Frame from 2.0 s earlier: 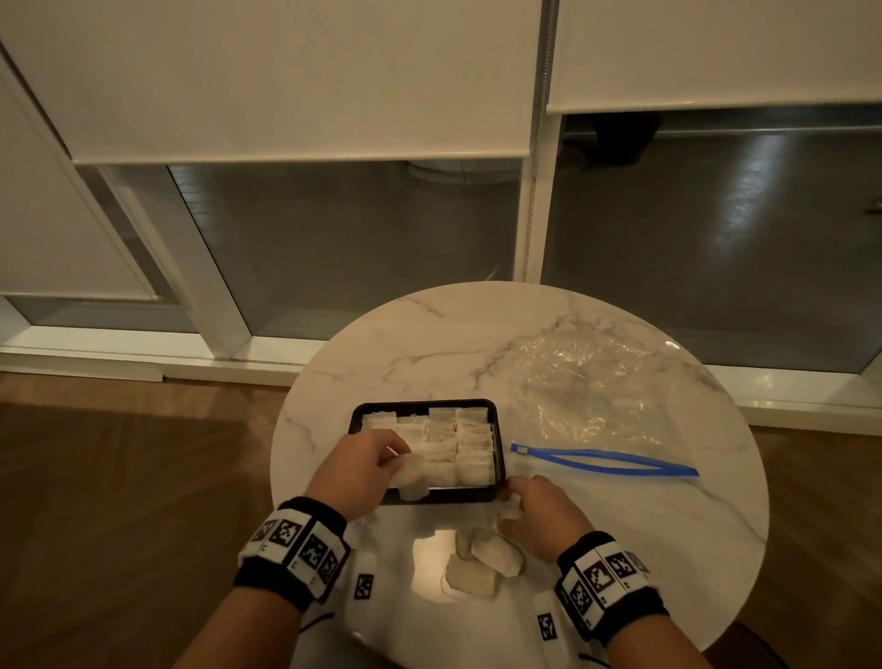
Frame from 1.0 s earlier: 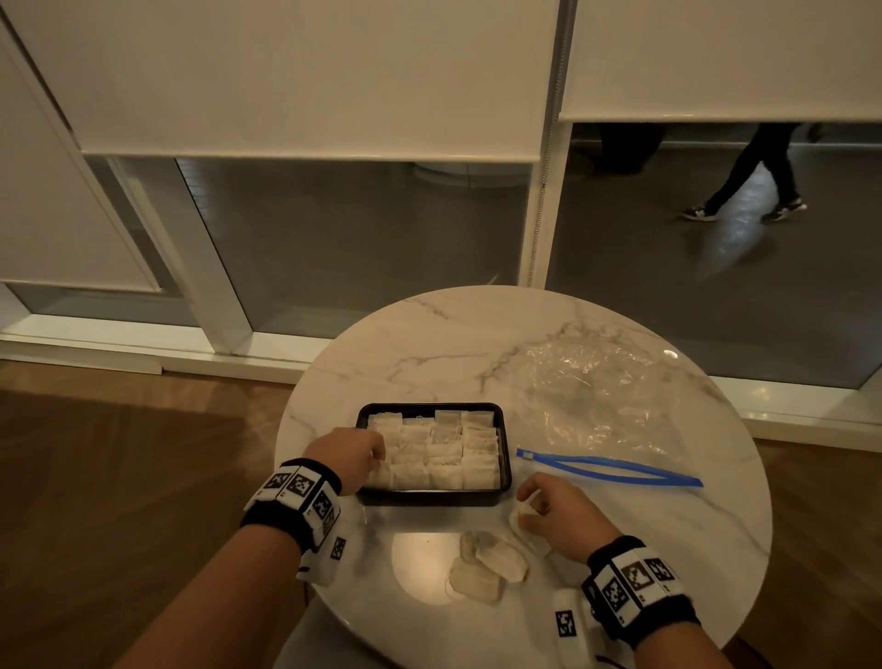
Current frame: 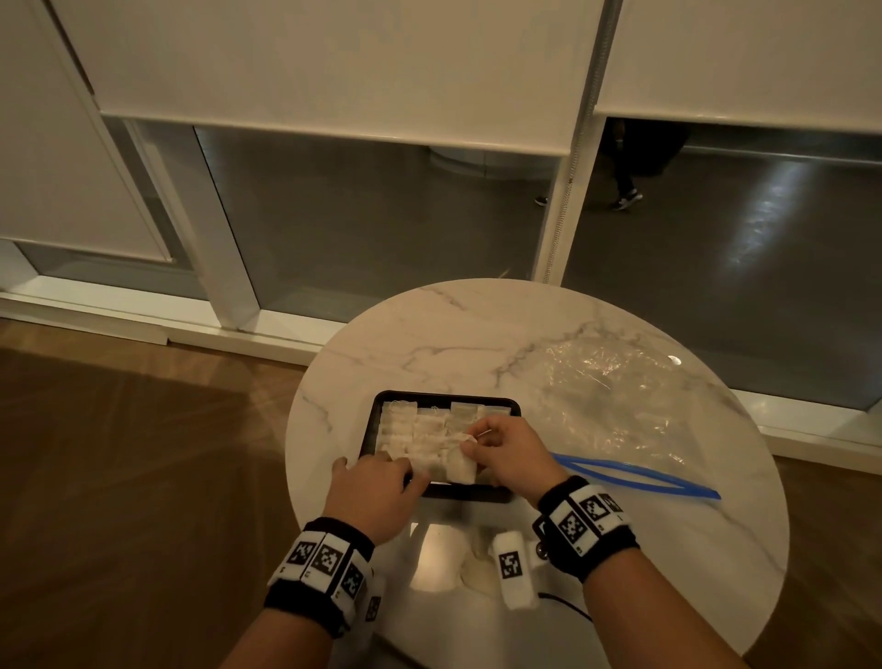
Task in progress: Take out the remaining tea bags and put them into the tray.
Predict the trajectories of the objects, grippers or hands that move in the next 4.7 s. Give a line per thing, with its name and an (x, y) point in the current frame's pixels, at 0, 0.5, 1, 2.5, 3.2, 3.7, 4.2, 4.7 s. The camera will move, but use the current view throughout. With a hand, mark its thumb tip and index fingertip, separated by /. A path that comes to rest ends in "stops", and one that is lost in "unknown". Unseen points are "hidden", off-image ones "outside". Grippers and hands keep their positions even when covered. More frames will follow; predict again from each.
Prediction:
white tea bag: (460, 462) (415, 461) (417, 463) hidden hidden hidden hidden hidden
white tea bag: (513, 556) (513, 556) (513, 556) (513, 556) (511, 542) (502, 472) (530, 449) (488, 470)
left hand: (422, 472)/(409, 487) (421, 481)/(406, 477) (424, 483)/(411, 481) (463, 471)/(456, 467) (510, 523)/(507, 500) (501, 481)/(498, 497) (475, 458)/(475, 438) (483, 463)/(487, 473)
right hand: (462, 441)/(463, 436) (417, 459)/(418, 454) (425, 453)/(424, 447) (526, 498)/(525, 507) (517, 548)/(516, 535) (516, 471)/(518, 471) (528, 439)/(534, 447) (490, 470)/(489, 460)

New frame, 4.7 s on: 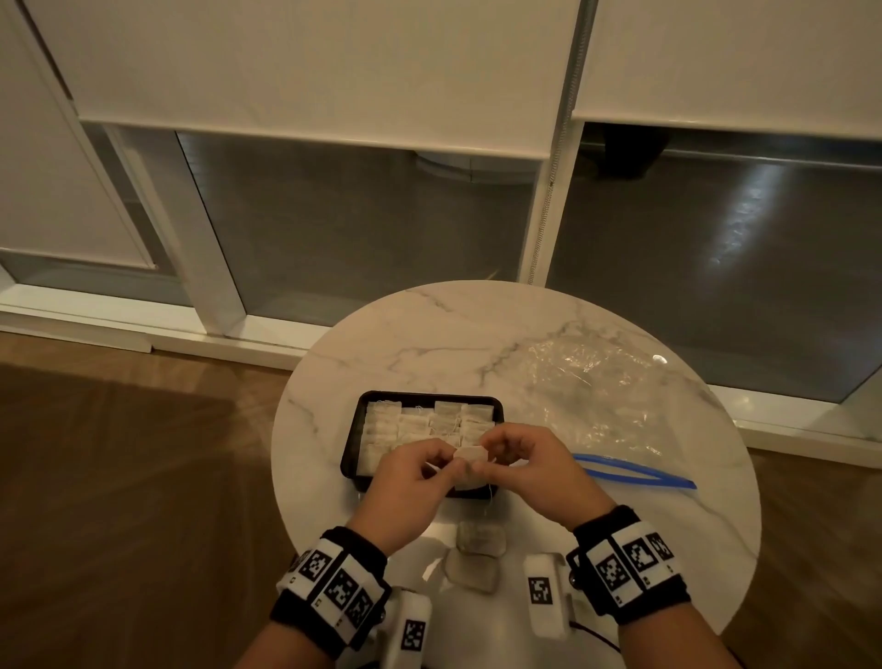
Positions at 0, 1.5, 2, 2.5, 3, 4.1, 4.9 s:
white tea bag: (470, 465) (431, 461) (434, 462) hidden hidden hidden hidden
white tea bag: (481, 537) (481, 537) (481, 537) (481, 537) (485, 536) (511, 501) (542, 431)
left hand: (465, 459)/(470, 468) (411, 472)/(406, 478) (411, 481)/(404, 476) (431, 475)/(430, 487) (433, 476)/(429, 484) (492, 476)/(496, 465) (454, 449)/(456, 434)
right hand: (472, 465)/(471, 455) (434, 472)/(437, 448) (441, 459)/(442, 425) (518, 451)/(519, 449) (491, 545)/(491, 509) (516, 489)/(506, 479) (524, 431)/(524, 440)

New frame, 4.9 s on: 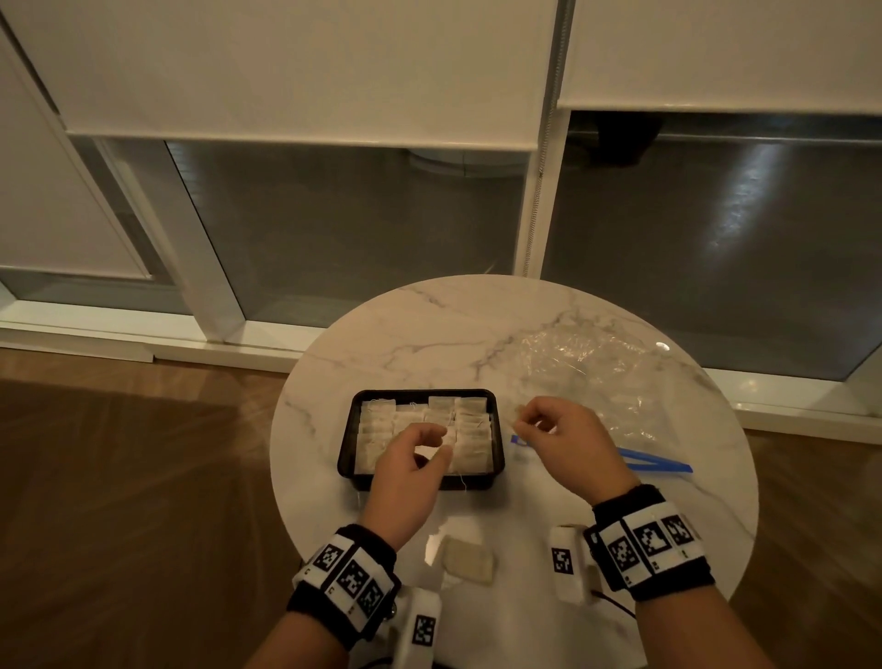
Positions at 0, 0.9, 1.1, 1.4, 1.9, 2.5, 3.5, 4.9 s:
white tea bag: (524, 421) (473, 432) (458, 445) (452, 448) hidden hidden hidden hidden
white tea bag: (467, 560) (467, 560) (467, 560) (467, 560) (467, 560) (466, 560) (461, 469) (457, 427)
left hand: (447, 444)/(448, 428) (424, 442)/(423, 429) (419, 457)/(419, 456) (416, 462)/(418, 474) (437, 461)/(433, 469) (440, 453)/(439, 460) (463, 445)/(476, 447) (456, 427)/(448, 439)
right hand: (516, 423)/(516, 431) (483, 440)/(484, 440) (473, 443)/(468, 444) (471, 453)/(462, 453) (477, 426)/(479, 417) (463, 547)/(466, 520) (467, 445)/(463, 448) (488, 454)/(499, 443)

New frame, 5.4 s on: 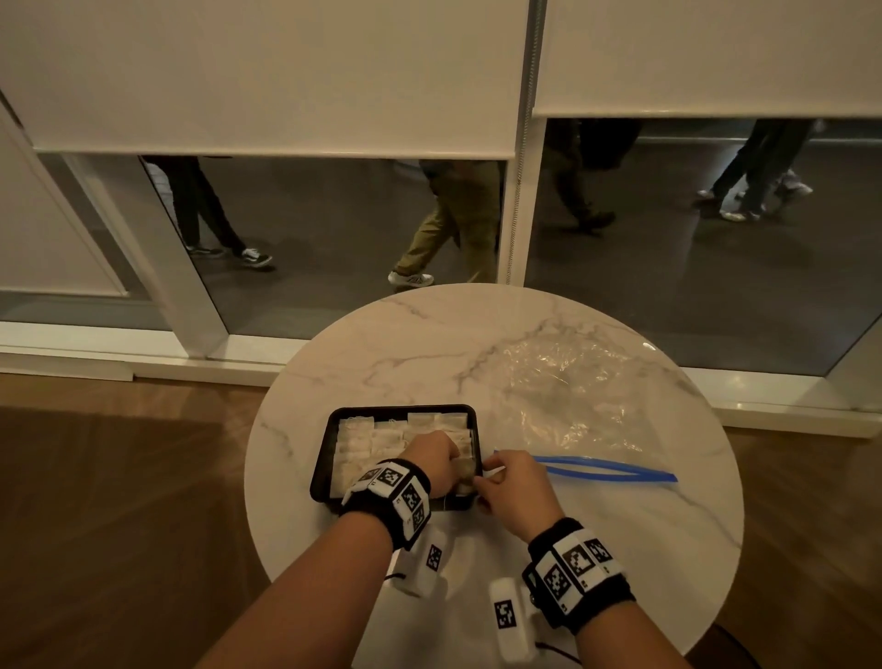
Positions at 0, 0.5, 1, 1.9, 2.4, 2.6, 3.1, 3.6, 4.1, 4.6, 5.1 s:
left hand: (453, 466)/(452, 481) (458, 463)/(459, 450) (467, 475)/(458, 493) (468, 486)/(464, 494) (463, 481)/(454, 495) (465, 482)/(457, 490) (420, 470)/(398, 499) (407, 474)/(377, 502) (419, 480)/(399, 509) (428, 473)/(422, 492) (460, 483)/(449, 498)

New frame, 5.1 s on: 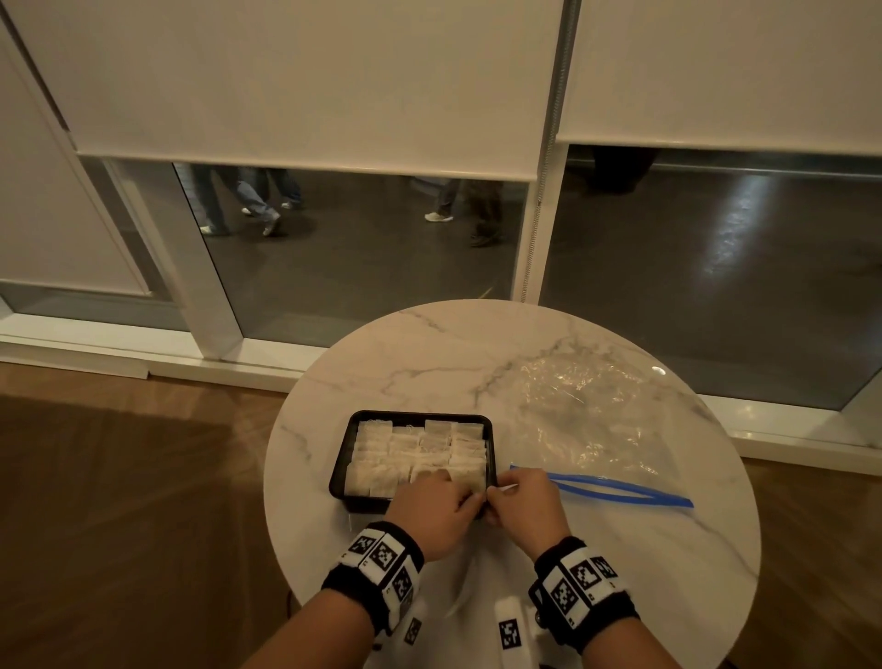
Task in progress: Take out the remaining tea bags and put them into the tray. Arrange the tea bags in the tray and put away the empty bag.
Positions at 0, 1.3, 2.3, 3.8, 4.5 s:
black plastic tray: (413, 462) (405, 442) (439, 440) hidden hidden
clear zip bag with blue seal: (594, 423) (594, 423) (578, 382) (851, 485) outside
left hand: (478, 495)/(465, 509) (430, 461)/(435, 458) (605, 427)/(558, 374) (878, 482)/outside outside
right hand: (492, 493)/(486, 498) (553, 437)/(552, 452) (637, 463)/(618, 434) outside/(878, 493) outside

